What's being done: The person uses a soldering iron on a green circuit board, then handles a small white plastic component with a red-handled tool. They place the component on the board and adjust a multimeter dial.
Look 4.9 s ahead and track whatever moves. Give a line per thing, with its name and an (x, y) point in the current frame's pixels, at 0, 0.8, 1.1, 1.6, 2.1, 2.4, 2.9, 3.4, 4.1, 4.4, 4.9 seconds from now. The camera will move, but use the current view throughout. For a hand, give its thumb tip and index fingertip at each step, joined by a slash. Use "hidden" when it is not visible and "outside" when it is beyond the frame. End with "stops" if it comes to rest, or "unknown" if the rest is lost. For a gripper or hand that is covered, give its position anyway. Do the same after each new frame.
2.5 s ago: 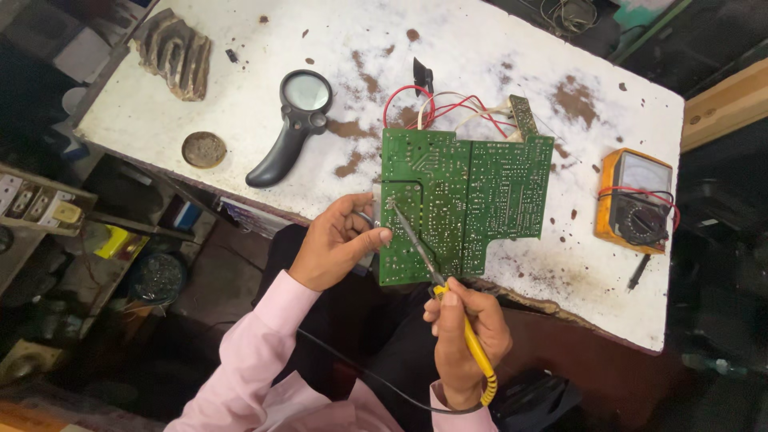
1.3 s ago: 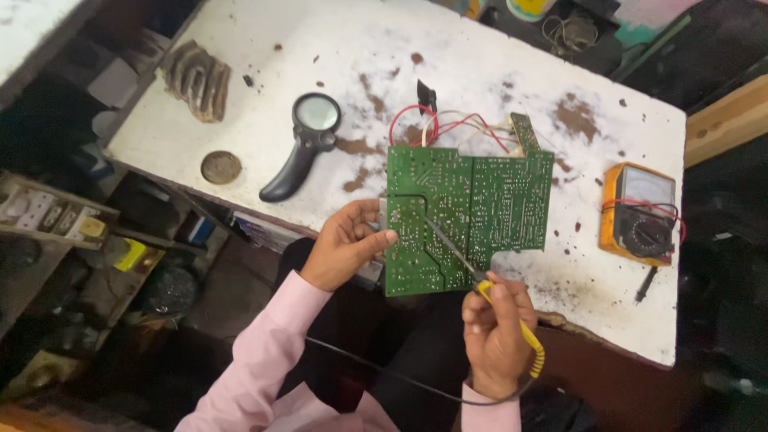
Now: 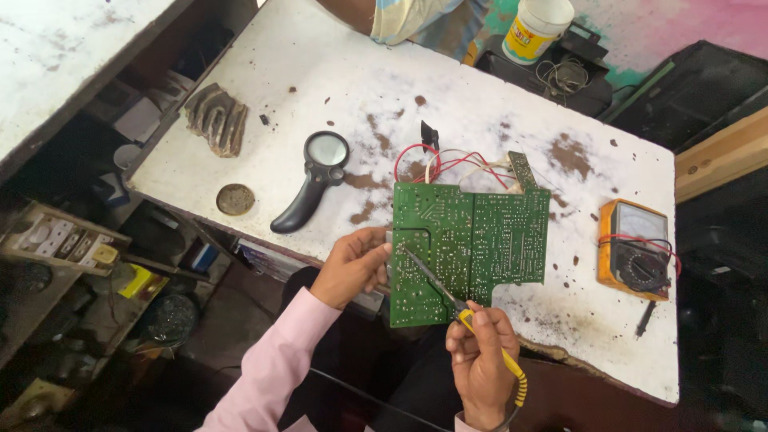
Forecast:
yellow-handled soldering iron: (468, 317) (465, 320) (463, 319) (462, 320) (461, 318) (462, 318) (457, 317) (545, 369) (579, 370) (580, 367) (569, 386)
left hand: (389, 248)/(398, 238) (389, 245)/(395, 225) (386, 249)/(394, 228) (389, 247)/(396, 224) (375, 249)/(391, 225) (380, 247)/(393, 229) (378, 248)/(392, 227) (373, 246)/(383, 225) (378, 269)/(386, 226) (388, 292)/(387, 218) (373, 295)/(379, 224)
right hand: (484, 316)/(473, 309) (481, 315)/(468, 309) (479, 316)/(464, 312) (475, 321)/(468, 314) (476, 318)/(467, 313) (477, 318)/(468, 312) (474, 314)/(461, 309) (566, 372)/(553, 378) (606, 372)/(581, 363) (605, 372)/(578, 368) (597, 397)/(573, 389)

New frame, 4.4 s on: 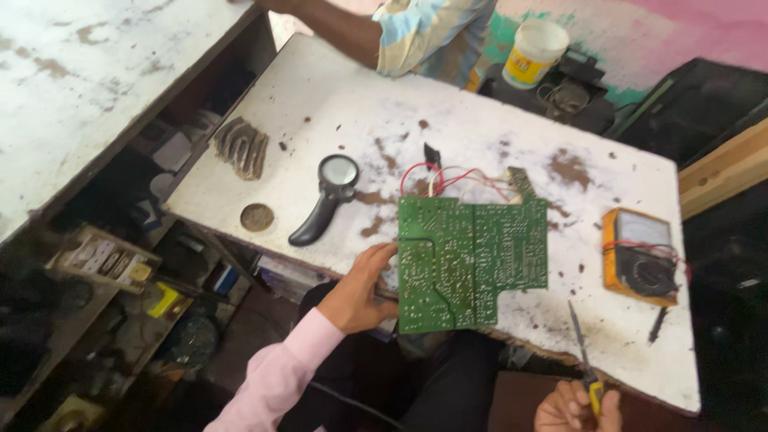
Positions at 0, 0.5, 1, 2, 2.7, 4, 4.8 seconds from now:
yellow-handled soldering iron: (594, 386) (583, 405) (583, 394) (482, 341) (465, 335) (464, 331) (482, 335)
left hand: (401, 312)/(398, 240) (386, 315)/(391, 246) (394, 305)/(399, 241) (374, 278)/(374, 218) stops
right hand: (619, 391)/(592, 387) (612, 415)/(587, 408) (611, 406)/(585, 402) (493, 350)/(494, 335) (468, 343)/(473, 326) (472, 337)/(470, 324) (503, 338)/(490, 329)

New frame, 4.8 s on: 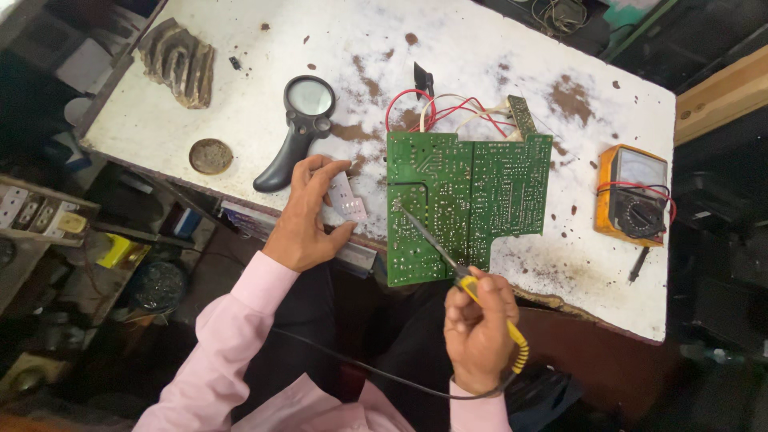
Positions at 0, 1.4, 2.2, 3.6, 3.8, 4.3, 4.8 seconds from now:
yellow-handled soldering iron: (468, 283) (506, 297) (469, 246) (422, 268) (415, 264) (406, 261) (402, 264)
small silver heatsink component: (346, 199) (331, 197) (326, 187) (335, 189) stops
green circuit board: (466, 203) (466, 203) (463, 185) stops
left hand: (351, 227)/(347, 163) (349, 229)/(326, 168) (344, 204)/(335, 167) (351, 214)/(347, 173) (347, 214)/(341, 174) (346, 216)/(341, 176) (340, 218)/(338, 175)
right hand: (490, 286)/(477, 277) (533, 309)/(517, 290) (419, 264)/(449, 247) (429, 274)/(428, 257) (421, 272)/(421, 254) (412, 267)/(410, 248) (407, 270)/(406, 252)

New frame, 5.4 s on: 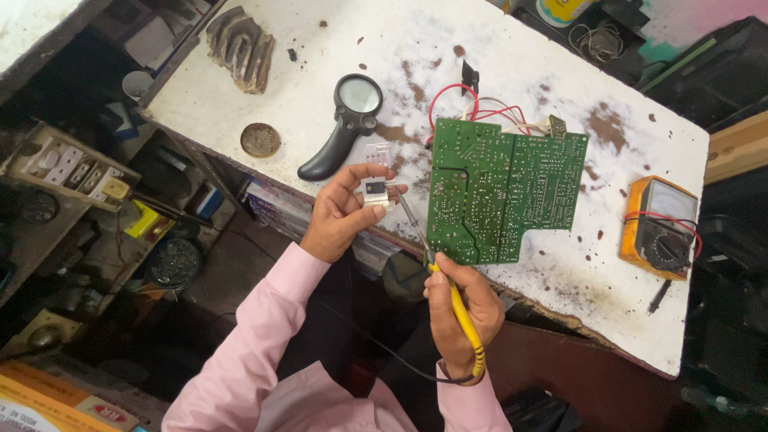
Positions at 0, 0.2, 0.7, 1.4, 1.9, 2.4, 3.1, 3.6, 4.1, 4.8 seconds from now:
yellow-handled soldering iron: (434, 269) (431, 269) (490, 303) (479, 310) (437, 278) (427, 281) (430, 283) (429, 284) (430, 277) (546, 331)
right hand: (439, 276)/(442, 256) (436, 276)/(438, 257) (498, 313)/(502, 297) (485, 319)/(489, 304) (437, 286)/(442, 269) (428, 287)/(435, 270) (429, 287)/(437, 274) (429, 288)/(438, 275) (431, 281)/(438, 267) (562, 343)/(553, 335)

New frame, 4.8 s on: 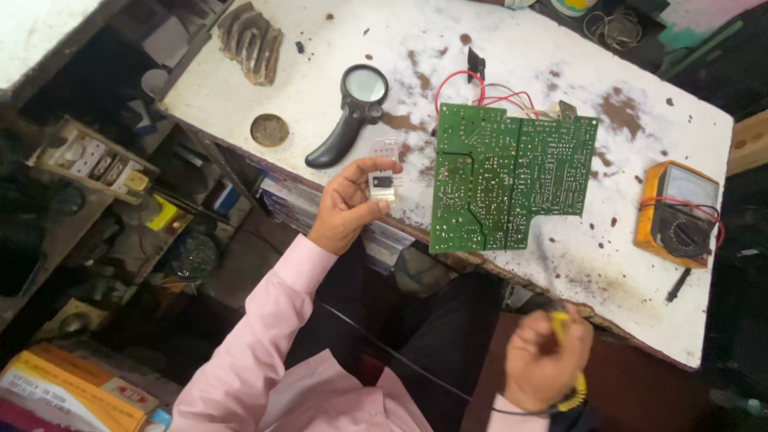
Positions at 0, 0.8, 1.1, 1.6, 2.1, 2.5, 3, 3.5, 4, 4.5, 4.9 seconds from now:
yellow-handled soldering iron: (558, 318) (478, 296) (473, 304) (473, 303) (472, 306) (471, 309) (537, 327) (559, 333) (495, 338) (484, 344) (480, 352)
small silver heatsink component: (382, 180) (394, 212) (416, 227) (422, 230) (421, 232) (422, 234) (426, 236) (425, 236) (422, 230) (422, 231) (412, 212)
left hand: (386, 206)/(391, 166) (392, 200)/(391, 176) (414, 216)/(420, 198) (418, 218)/(424, 201) (418, 222)/(422, 201) (420, 222)/(420, 202) (424, 224)/(430, 205) (428, 220)/(430, 205) (408, 219)/(415, 222) (416, 231)/(415, 231) (417, 236)/(415, 240)
right hand: (574, 330)/(565, 322) (481, 306)/(490, 291) (469, 315)/(486, 297) (471, 314)/(483, 296) (471, 318)/(482, 300) (470, 318)/(481, 302) (548, 344)/(545, 334) (577, 346)/(570, 334) (501, 351)/(509, 330) (490, 359)/(496, 340) (485, 363)/(492, 344)

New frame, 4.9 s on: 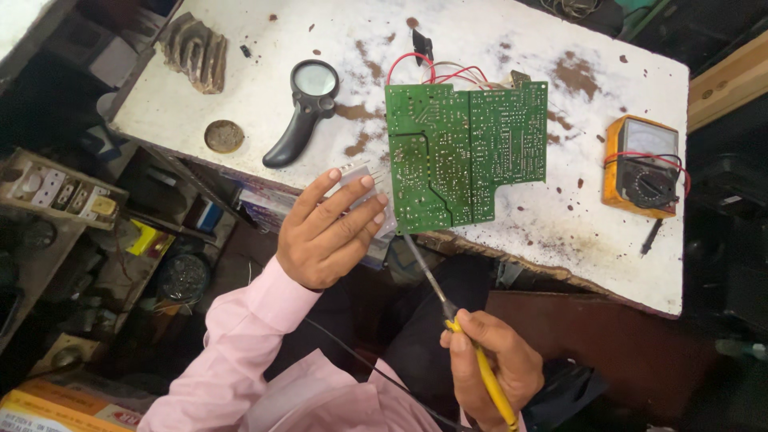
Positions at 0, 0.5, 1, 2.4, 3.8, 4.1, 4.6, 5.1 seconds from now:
yellow-handled soldering iron: (455, 324) (493, 309) (578, 300) (443, 295) (422, 309) (439, 305) (568, 306) (188, 139)
small silver heatsink component: (366, 194) (374, 211) (349, 192) (358, 202) (369, 227) (369, 226) (330, 223) (182, 306)
left hand: (375, 218)/(373, 222) (372, 214)/(368, 218) (339, 179)/(333, 161) (343, 179)/(338, 163) (355, 208)/(369, 215) (353, 209)/(367, 215) (327, 215)/(327, 206) (182, 303)/(179, 293)
right hand: (461, 334)/(465, 315) (499, 321)/(508, 314) (598, 307)/(579, 308) (451, 302)/(452, 290) (420, 311)/(426, 301) (444, 311)/(454, 305) (587, 310)/(569, 313) (173, 148)/(170, 111)

